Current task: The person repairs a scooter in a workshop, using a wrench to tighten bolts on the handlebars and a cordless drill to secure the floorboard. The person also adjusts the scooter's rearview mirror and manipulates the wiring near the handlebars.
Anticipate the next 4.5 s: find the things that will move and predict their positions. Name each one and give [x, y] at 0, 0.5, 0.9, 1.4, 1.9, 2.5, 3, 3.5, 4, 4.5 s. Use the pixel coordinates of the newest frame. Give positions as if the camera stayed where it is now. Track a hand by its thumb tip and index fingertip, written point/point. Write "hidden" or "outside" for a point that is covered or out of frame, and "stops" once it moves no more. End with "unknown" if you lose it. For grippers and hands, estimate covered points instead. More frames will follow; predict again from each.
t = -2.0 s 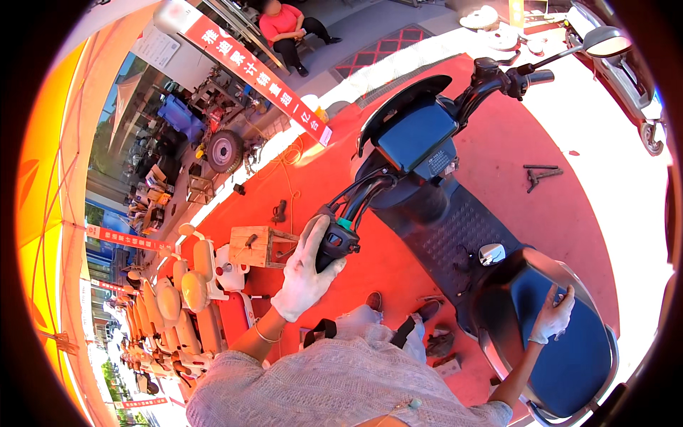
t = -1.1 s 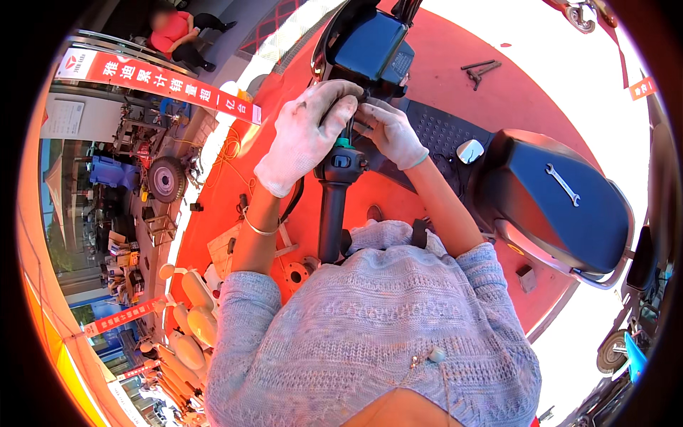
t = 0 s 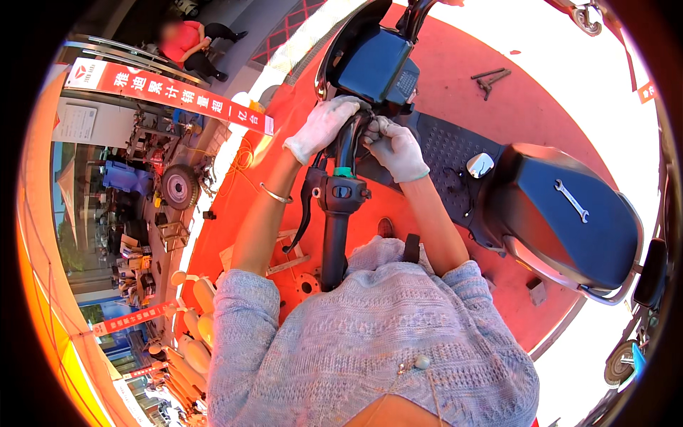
black scooter handlebar with display: [376, 66] [374, 66] [375, 65] [375, 65] [375, 67] [376, 67] [375, 67] [369, 55] [375, 46] [374, 55]
left hand: [351, 116]/[359, 106] [354, 106]/[363, 104] [357, 107]/[364, 105] [360, 109]/[366, 105] [361, 103]/[367, 105] [348, 106]/[362, 104] [350, 117]/[362, 108] [360, 119]/[376, 108] [321, 161]/[334, 154] [277, 271]/[280, 272]
right hand: [378, 119]/[378, 120] [378, 121]/[373, 121] [374, 117]/[373, 120] [381, 122]/[376, 122] [386, 116]/[385, 120] [386, 117]/[379, 113] [385, 123]/[376, 111] [406, 128]/[407, 100] [409, 93]/[412, 101] [458, 141]/[459, 139]

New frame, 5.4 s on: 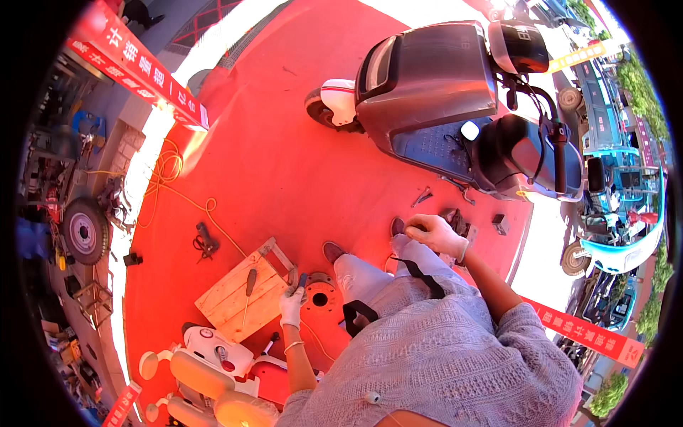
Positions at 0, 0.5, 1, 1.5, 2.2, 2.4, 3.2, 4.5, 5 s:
small black-handled utility knife: [301, 284] [459, 215] [556, 142] [539, 108] [527, 100] [528, 99] [524, 100] [518, 105] [529, 94]
black scooter handlebar with display: [521, 49] [521, 49] [521, 49] [526, 60] [523, 62] [520, 60] [532, 67] stops
left hand: [291, 279]/[291, 278] [459, 210]/[460, 201] [554, 102]/[545, 93] [550, 95]/[538, 88] [538, 101]/[524, 96] [531, 101]/[520, 94] [536, 104]/[527, 103] [534, 95]/[524, 98] [527, 102]/[513, 94]
right hand: [417, 224]/[415, 222] [458, 221]/[453, 216] [561, 148]/[549, 150] [540, 110]/[539, 114] [527, 102]/[530, 113] [528, 99]/[531, 111] [524, 98]/[527, 109] [519, 102]/[521, 114] [532, 102]/[527, 97]

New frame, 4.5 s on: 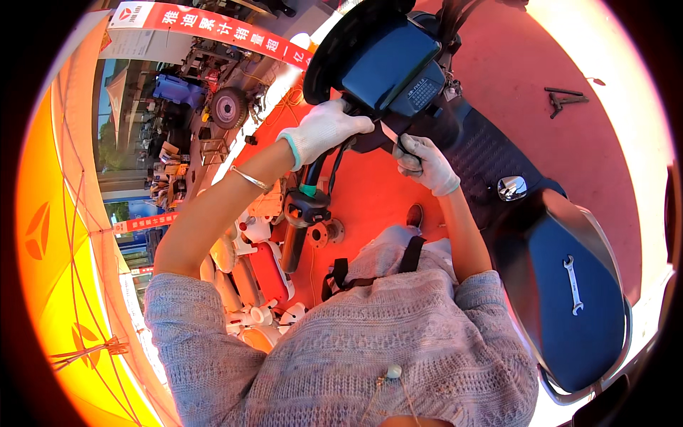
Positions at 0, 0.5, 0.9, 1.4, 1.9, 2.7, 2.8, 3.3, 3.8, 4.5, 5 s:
silver open-end wrench: [573, 285] [573, 285] [573, 285] [573, 285] [573, 285] [573, 285] [573, 285] [573, 285] [574, 283] [542, 290] [240, 236]
small black-handled utility knife: [396, 140] [400, 123] [393, 124] [411, 158] [397, 169] [591, 272] [594, 289] [591, 309] [584, 311] stops
black scooter handlebar with display: [393, 69] [375, 69] [388, 68] [384, 69] [385, 68] [390, 69] [390, 69] [391, 72] [386, 67] [374, 73] [366, 75]
left hand: [369, 122]/[360, 128] [346, 134]/[360, 123] [349, 123]/[354, 117] [287, 164]/[289, 157] [299, 169]/[315, 162] [272, 171]/[281, 163] [267, 175]/[275, 168] [283, 182]/[293, 161] [278, 174]/[299, 163] [293, 172]/[311, 161] [299, 172]/[318, 159]
right hand: [407, 135]/[400, 155] [404, 136]/[397, 127] [402, 137]/[393, 127] [417, 168]/[407, 164] [398, 175]/[385, 171] [587, 270]/[582, 265] [592, 288]/[590, 285] [590, 304]/[587, 311] [576, 290]/[583, 282] [553, 277]/[558, 265] [311, 218]/[315, 203]

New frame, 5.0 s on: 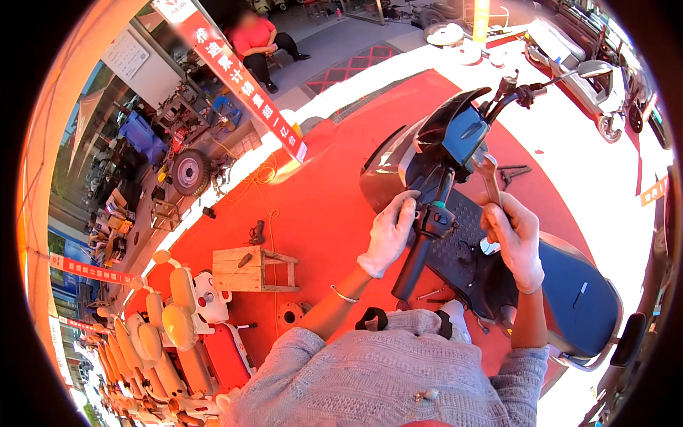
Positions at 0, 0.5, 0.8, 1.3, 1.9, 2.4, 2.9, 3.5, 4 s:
silver open-end wrench: [493, 194] [569, 176] [580, 197] [575, 215] [556, 194] [556, 192] [549, 195] [546, 196] [546, 124]
black scooter handlebar with display: [463, 136] [485, 139] [468, 149] [463, 148] [465, 143] [462, 144] [467, 136] [466, 134] [466, 128]
left hand: [410, 201]/[414, 196] [502, 106]/[498, 83] [529, 93]/[516, 76] [530, 95]/[518, 87] [535, 96]/[528, 92] [531, 100]/[523, 92] [537, 97]/[526, 88] [537, 98]/[529, 88] [544, 61]/[539, 57]
right hand: [492, 204]/[479, 202] [557, 187]/[544, 184] [570, 209]/[561, 209] [567, 223]/[559, 223] [550, 205]/[543, 205] [551, 203]/[544, 202] [544, 203]/[536, 203] [543, 206]/[535, 203] [543, 135]/[530, 135]

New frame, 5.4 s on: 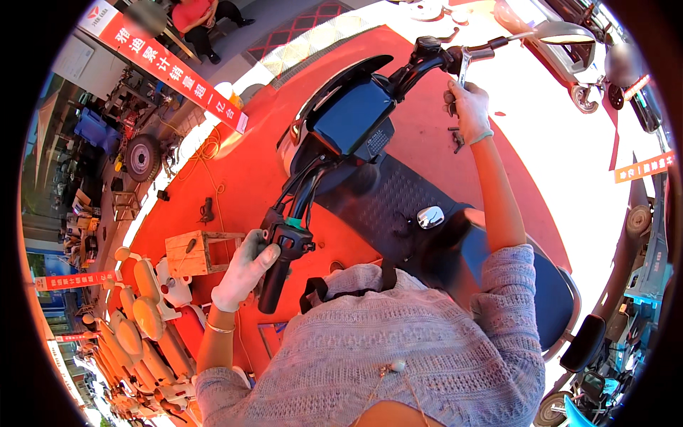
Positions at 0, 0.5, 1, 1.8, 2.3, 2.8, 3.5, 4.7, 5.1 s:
silver open-end wrench: [461, 77] [473, 73] [525, 89] [506, 266] stops
black rearview mirror on a stalk: [561, 33] [561, 33] [561, 33] [561, 33] [561, 30] outside [534, 46] outside [566, 97]
left hand: [278, 249]/[274, 240] [287, 260]/[305, 273] [278, 257]/[290, 268] [280, 266]/[290, 269] [295, 277]/[292, 268] [298, 277]/[293, 269] [297, 279]/[294, 267] [300, 276]/[295, 268] [298, 273]/[295, 267]
right hand: [452, 80]/[449, 89] [472, 78]/[476, 82] [527, 104]/[533, 111] [517, 212]/[526, 207] [484, 29]/[489, 31] outside/[447, 2] [474, 31]/[473, 43] outside [528, 79]/[511, 76]

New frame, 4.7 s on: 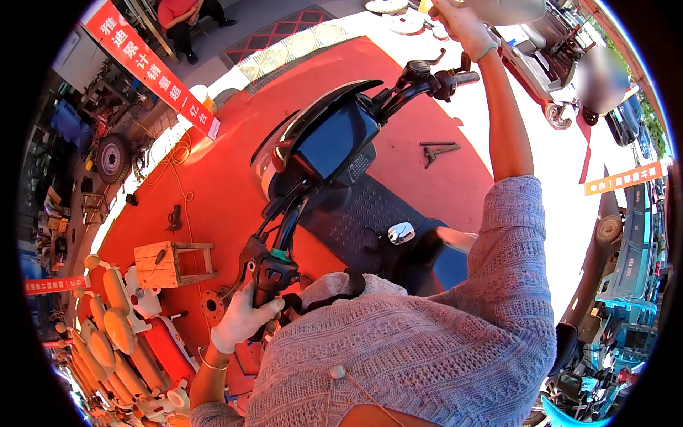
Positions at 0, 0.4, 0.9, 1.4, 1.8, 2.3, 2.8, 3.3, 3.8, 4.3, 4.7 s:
black rearview mirror on a stalk: [507, 10] [548, 133] [478, 10] [539, 146] [548, 42] [552, 139] [532, 40] [557, 68] [548, 141] [554, 36] [550, 121]
right hand: [435, 1]/[437, 22] [512, 110]/[494, 106] outside/[426, 22] [499, 102]/[481, 103] [481, 32]/[486, 44] [524, 112]/[500, 100] [452, 45]/[454, 52] [512, 50]/[511, 51] [492, 106]/[477, 107] [486, 34]/[478, 35] [478, 87]/[472, 89]

